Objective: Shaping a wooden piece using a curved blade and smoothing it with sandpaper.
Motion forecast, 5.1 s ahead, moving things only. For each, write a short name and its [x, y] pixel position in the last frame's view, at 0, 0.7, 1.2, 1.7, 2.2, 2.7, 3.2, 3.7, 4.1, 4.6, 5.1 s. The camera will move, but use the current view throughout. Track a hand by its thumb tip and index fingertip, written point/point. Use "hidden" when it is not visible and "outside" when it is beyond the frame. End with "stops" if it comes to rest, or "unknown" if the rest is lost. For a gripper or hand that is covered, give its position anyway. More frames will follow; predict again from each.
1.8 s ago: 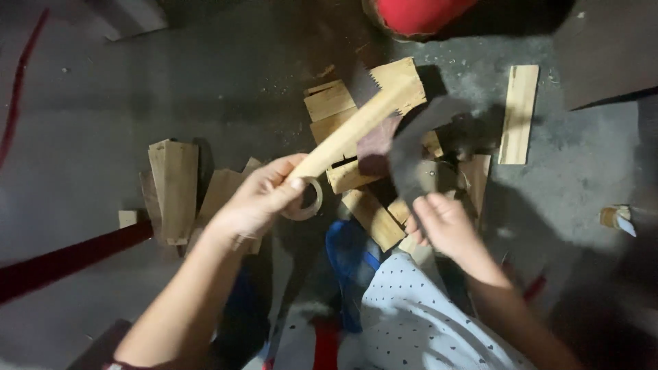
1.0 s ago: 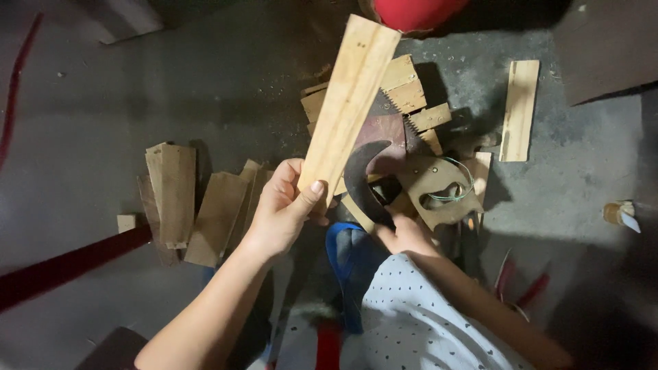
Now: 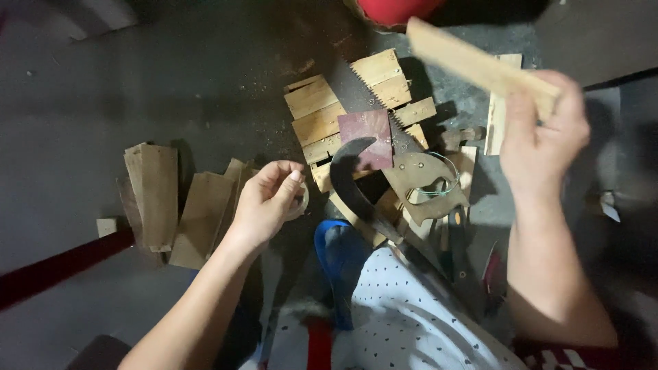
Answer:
light wooden slat: [483, 70] [401, 153] [313, 130] [319, 140] [334, 139] [338, 115] [355, 144] [348, 108] [357, 120] [350, 105] [359, 132]
maroon sandpaper sheet: [366, 138] [366, 138] [367, 136] [373, 127] [390, 100] [336, 150] [391, 86] [331, 174] [381, 106] [334, 178] [401, 62]
left hand: [298, 174]/[305, 176] [332, 193]/[312, 138] [303, 159]/[315, 148] [308, 164]/[323, 146] [319, 165]/[336, 165] [320, 139]/[339, 157] [329, 155]/[344, 159] [323, 144]/[333, 128] [326, 153]/[336, 129] [321, 153]/[330, 128] [330, 167]/[341, 138]
right hand: [517, 94]/[528, 84] [438, 147]/[442, 132] [392, 164]/[396, 147] [385, 152]/[395, 136] [429, 107]/[419, 92] [346, 178]/[337, 158] [384, 143]/[372, 120] [356, 180]/[348, 158] [371, 162]/[368, 143] [361, 186]/[347, 166] [406, 131]/[392, 107]

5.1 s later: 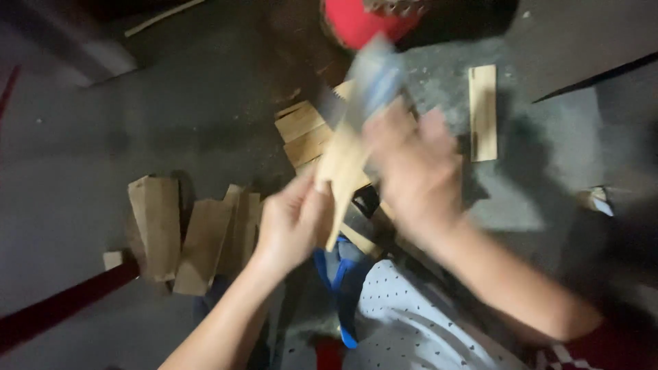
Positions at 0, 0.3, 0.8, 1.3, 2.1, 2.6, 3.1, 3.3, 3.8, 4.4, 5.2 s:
light wooden slat: [347, 149] [351, 159] [344, 170] [340, 130] [356, 150] [320, 120] [349, 151] [353, 128] [346, 122] [346, 144] [347, 131]
maroon sandpaper sheet: [376, 84] [372, 92] [350, 130] [330, 178] [383, 73] [314, 190] [357, 90] [328, 142] [314, 166] [357, 90] [331, 142]
left hand: [323, 183]/[332, 155] [326, 193]/[332, 176] [316, 193]/[329, 182] [312, 186]/[328, 172] [323, 179]/[340, 162] [322, 183]/[315, 178] [332, 173]/[332, 189] [337, 179]/[345, 178] [335, 193]/[327, 200] [335, 178]/[346, 188] [332, 180]/[344, 187]
right hand: [390, 144]/[375, 124] [384, 152]/[377, 130] [368, 172]/[358, 155] [346, 186]/[346, 162] [378, 143]/[382, 117] [339, 200]/[323, 187] [378, 145]/[358, 136] [347, 176]/[343, 165] [346, 180]/[331, 166] [370, 147]/[366, 137] [354, 180]/[346, 190]

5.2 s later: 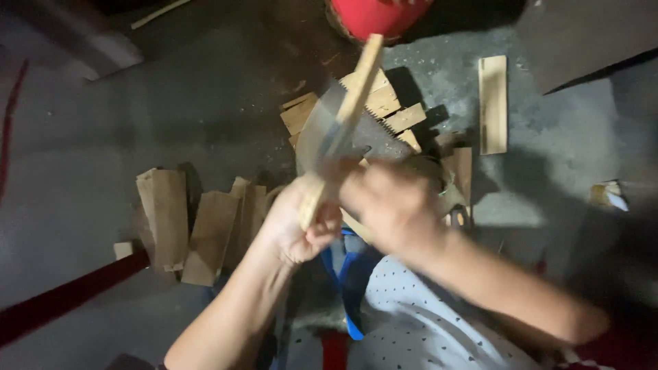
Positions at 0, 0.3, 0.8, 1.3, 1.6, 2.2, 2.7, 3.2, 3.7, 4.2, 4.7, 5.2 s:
light wooden slat: [344, 123] [339, 120] [355, 164] [352, 147] [346, 162] [320, 133] [342, 137] [348, 141] [348, 144] [330, 122] [365, 126] [369, 132]
maroon sandpaper sheet: [327, 136] [315, 166] [399, 67] [359, 116] [459, 83] [439, 104] [440, 105] [441, 105] [430, 120] [433, 131] [358, 191] [353, 189]
left hand: [330, 174]/[342, 181] [330, 174]/[337, 196] [341, 178]/[347, 196] [334, 170]/[347, 169] [317, 189]/[334, 174] [289, 181]/[310, 148] [297, 191]/[320, 153] [299, 192]/[324, 155] [300, 193]/[326, 155] [305, 186]/[301, 136] [328, 176]/[328, 141] [331, 190]/[339, 154]
right hand: [351, 174]/[344, 184] [344, 187]/[334, 189] [409, 125]/[403, 117] [385, 165]/[380, 176] [463, 116]/[455, 109] [458, 141]/[449, 100] [459, 136]/[450, 100] [462, 132]/[453, 98] [462, 130]/[456, 106] [452, 129]/[456, 114] [349, 168]/[381, 156] [364, 149]/[395, 143]

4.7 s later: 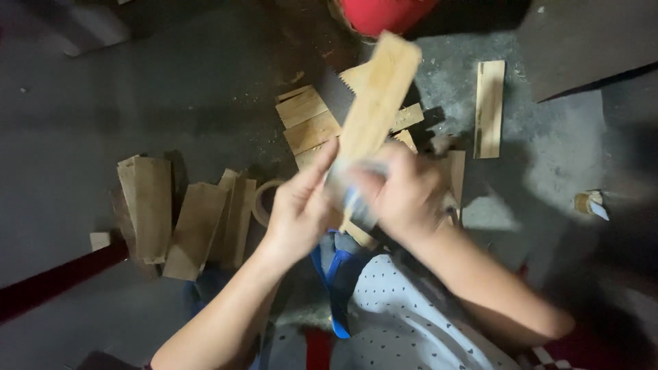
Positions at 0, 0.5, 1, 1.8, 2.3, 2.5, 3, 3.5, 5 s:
light wooden slat: [370, 123] [374, 130] [382, 175] [361, 143] [398, 139] [379, 178] [376, 169] [369, 167] [312, 158]
maroon sandpaper sheet: [358, 190] [353, 188] [435, 124] [419, 145] [345, 191] [400, 134] [380, 142] [361, 156] [492, 215]
left hand: [329, 173]/[331, 136] [330, 187]/[341, 151] [339, 211]/[347, 177] [318, 166]/[353, 165] [333, 190]/[362, 195] [332, 191]/[366, 198] [320, 191]/[361, 204] [325, 192]/[359, 207] [257, 207]/[305, 173]
right hand: [351, 165]/[384, 156] [367, 148]/[399, 144] [431, 98]/[451, 92] [412, 123]/[431, 118] [356, 161]/[389, 159] [394, 125]/[432, 128] [378, 134]/[414, 139] [382, 136]/[410, 133] [457, 179]/[444, 165]

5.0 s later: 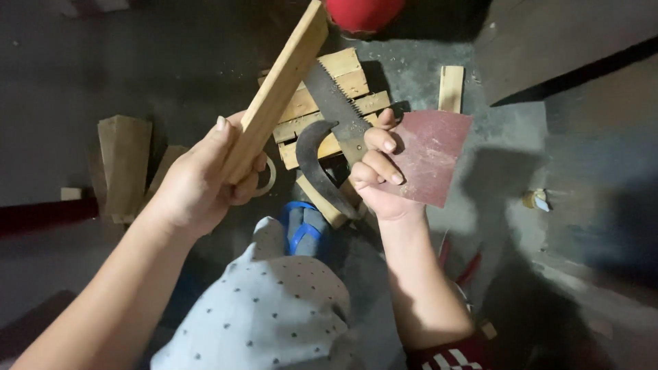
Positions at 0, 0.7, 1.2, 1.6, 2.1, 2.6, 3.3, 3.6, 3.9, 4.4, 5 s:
light wooden slat: [276, 90] [304, 84] [340, 94] [351, 116] [347, 116] [347, 105] [351, 111] [348, 118] [342, 132] [341, 130] [336, 116]
maroon sandpaper sheet: [425, 156] [403, 150] [395, 164] [373, 115] [366, 121] [330, 156] [323, 171] [323, 165] [350, 142] [374, 117] [422, 114]
left hand: [222, 120]/[269, 110] [282, 127]/[307, 120] [310, 125]/[323, 119] [322, 137]/[332, 133] [315, 132]/[328, 132] [313, 132]/[328, 129] [308, 136]/[322, 134] [308, 136]/[323, 132] [301, 147]/[315, 145] [304, 150]/[316, 150] [307, 155]/[315, 148]
right hand: [400, 128]/[386, 109] [384, 121]/[369, 102] [409, 128]/[374, 123] [352, 109]/[379, 114] [352, 110]/[381, 113] [342, 125]/[377, 124] [326, 144]/[357, 146] [334, 132]/[361, 137] [350, 122]/[383, 122] [357, 118]/[381, 118] [416, 86]/[416, 93]

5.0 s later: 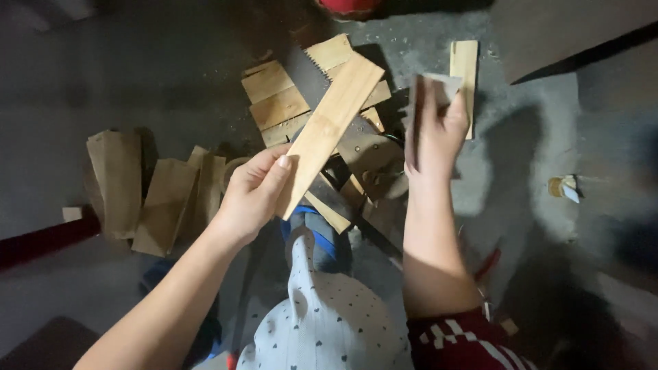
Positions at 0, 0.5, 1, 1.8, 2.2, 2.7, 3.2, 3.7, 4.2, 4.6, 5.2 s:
light wooden slat: [329, 128] [431, 72] [405, 65] [355, 130] [338, 106] [326, 111] [326, 135] [332, 137] [330, 146] [328, 142] [333, 145]
maroon sandpaper sheet: [430, 115] [481, 102] [433, 86] [408, 129] [298, 158] [302, 150] [364, 106] [323, 138] [445, 139] [429, 153] [424, 156]
left hand: [298, 176]/[308, 165] [264, 153]/[264, 137] [272, 162]/[277, 173] [291, 150]/[337, 161] [297, 134]/[320, 148] [291, 134]/[311, 147] [286, 149]/[297, 162] [290, 158]/[301, 169] [282, 161]/[302, 174] [274, 159]/[305, 167] [279, 165]/[307, 170]
right hand: [422, 83]/[423, 90] [464, 105]/[476, 70] [451, 62]/[448, 68] [404, 87]/[406, 93] [285, 161]/[311, 117] [296, 141]/[327, 113] [338, 103]/[375, 88] [313, 125]/[348, 101] [447, 125]/[427, 119] [416, 131]/[395, 111] [417, 139]/[403, 125]

